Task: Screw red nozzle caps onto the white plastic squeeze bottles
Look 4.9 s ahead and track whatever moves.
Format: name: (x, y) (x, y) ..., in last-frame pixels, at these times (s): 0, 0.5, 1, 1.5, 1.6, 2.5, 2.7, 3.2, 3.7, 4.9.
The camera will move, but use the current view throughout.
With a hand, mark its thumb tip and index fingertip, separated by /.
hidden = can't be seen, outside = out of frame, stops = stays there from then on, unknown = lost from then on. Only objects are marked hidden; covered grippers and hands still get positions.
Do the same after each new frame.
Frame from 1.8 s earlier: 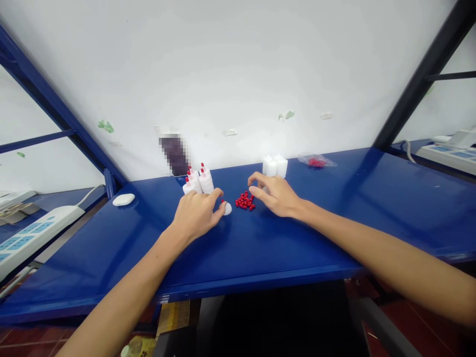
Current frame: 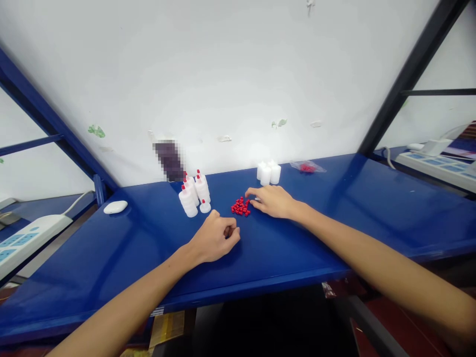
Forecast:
left hand: (239, 228)/(229, 241) (235, 212)/(233, 228) (235, 213)/(235, 220) (240, 219)/(239, 228) (239, 220)/(241, 227) (199, 196)/(197, 191) (199, 197)/(199, 192) (200, 195)/(200, 191) (233, 224)/(225, 233) (236, 226)/(242, 220)
right hand: (253, 201)/(249, 198) (242, 208)/(237, 206) (238, 214)/(236, 201) (235, 220)/(234, 209) (236, 219)/(235, 210) (247, 198)/(250, 190) (254, 190)/(250, 187) (263, 182)/(256, 177) (280, 149)/(282, 142) (276, 155)/(274, 149)

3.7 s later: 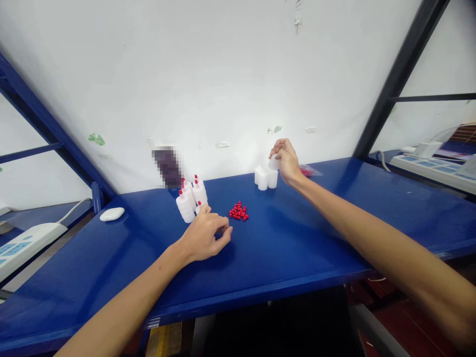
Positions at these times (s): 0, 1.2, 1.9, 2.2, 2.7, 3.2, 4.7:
stack of white nozzle lids: (272, 177) (272, 175) (277, 196) (268, 211) (266, 218) (259, 213) (250, 221)
left hand: (231, 229)/(223, 238) (233, 231)/(240, 225) (240, 232)/(247, 219) (240, 227)/(245, 218) (245, 228)/(251, 225) (241, 224)/(244, 224) (238, 229)/(243, 231)
right hand: (276, 154)/(277, 147) (273, 160)/(270, 154) (273, 183)/(272, 184) (257, 194)/(258, 200) (255, 205)/(261, 219) (244, 210)/(248, 218) (233, 231)/(256, 234)

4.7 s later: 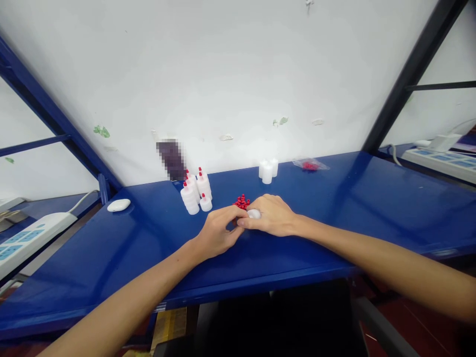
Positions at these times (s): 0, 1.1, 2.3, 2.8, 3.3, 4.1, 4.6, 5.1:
stack of white nozzle lids: (254, 213) (274, 199) (260, 202) (256, 205) (253, 207) (257, 212) (260, 197) (267, 193)
left hand: (242, 220)/(248, 223) (205, 191)/(204, 177) (232, 210)/(234, 214) (240, 203)/(240, 201) (239, 204)/(233, 197) (248, 219)/(252, 217) (202, 183)/(199, 181) (201, 185)/(200, 178)
right hand: (237, 223)/(260, 226) (268, 194)/(267, 203) (249, 205)/(249, 207) (245, 211)/(244, 204) (242, 213)/(246, 209) (238, 219)/(258, 225) (248, 194)/(257, 207) (259, 190)/(261, 199)

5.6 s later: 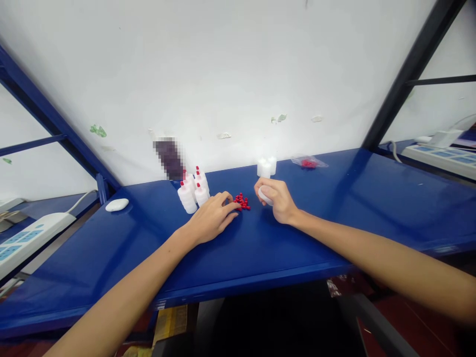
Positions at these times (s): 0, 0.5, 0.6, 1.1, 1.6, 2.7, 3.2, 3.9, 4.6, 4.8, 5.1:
stack of white nozzle lids: (266, 195) (255, 199) (254, 199) (254, 206) (253, 215) hidden hidden (255, 203) hidden hidden hidden
white nozzle lid with red tip: hidden hidden hidden hidden hidden hidden hidden hidden (249, 214) (244, 217) (235, 221)
left hand: (237, 215)/(242, 209) (240, 218)/(242, 218) (241, 219)/(243, 219) (239, 213)/(241, 210) (242, 221)/(250, 219) (198, 179)/(195, 176) (238, 216)/(235, 220) (238, 217)/(245, 210) (241, 217)/(244, 214) (241, 220)/(247, 218) (244, 221)/(249, 220)
right hand: (262, 187)/(260, 199) (243, 197)/(245, 201) (244, 198)/(244, 203) (248, 206)/(250, 216) (238, 220)/(252, 225) (246, 195)/(260, 207) (247, 209)/(249, 210) (248, 204)/(248, 207) (240, 221)/(248, 219) (240, 218)/(252, 221) (242, 220)/(251, 226)

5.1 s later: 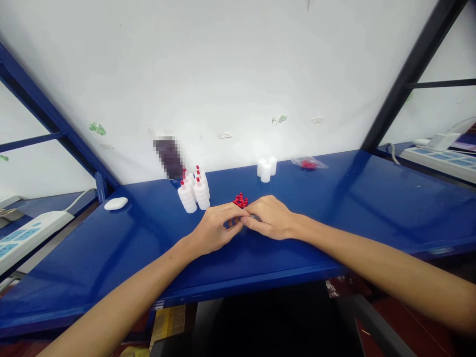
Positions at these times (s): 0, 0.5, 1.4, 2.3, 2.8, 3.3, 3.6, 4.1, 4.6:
white nozzle lid with red tip: (235, 221) (220, 229) hidden (191, 221) (191, 221) (191, 221) (191, 221) (191, 221) hidden
white nozzle lid with red tip: hidden hidden hidden hidden hidden (216, 206) (186, 216) (190, 215) (191, 216)
left hand: (244, 221)/(249, 220) (225, 226)/(219, 230) (223, 223)/(223, 216) (252, 207)/(249, 203) (258, 212)/(257, 211) (212, 201)/(211, 198) (185, 212)/(183, 209) (188, 209)/(187, 211) (243, 200)/(245, 204)
right hand: (242, 220)/(251, 226) (243, 207)/(248, 213) (248, 208)/(249, 218) (250, 217)/(252, 221) (249, 204)/(262, 223) (249, 202)/(252, 220) (249, 195)/(257, 209) (252, 203)/(245, 198) (249, 193)/(248, 190)

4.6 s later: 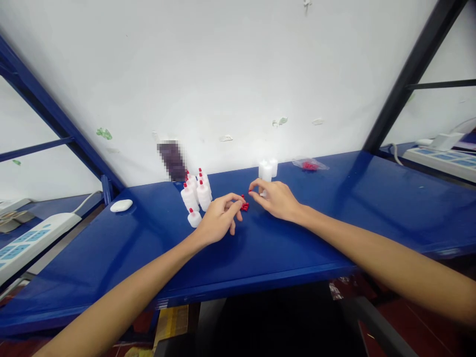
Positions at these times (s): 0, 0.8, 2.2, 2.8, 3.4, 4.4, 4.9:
white nozzle lid with red tip: hidden (256, 210) (194, 213) (190, 211) stops
stack of white nozzle lids: (266, 173) (266, 173) (266, 173) (266, 171) (265, 172) (260, 193) (255, 201)
left hand: (245, 202)/(247, 206) (249, 213)/(254, 209) (194, 211)/(190, 211) (185, 216)/(170, 232) (242, 212)/(231, 223) (241, 191)/(248, 190) (248, 202)/(249, 201)
right hand: (251, 194)/(250, 192) (250, 215)/(241, 196) (277, 167)/(268, 158) (270, 156)/(267, 147) (267, 161)/(263, 154) (254, 185)/(252, 191) (245, 204)/(251, 208)

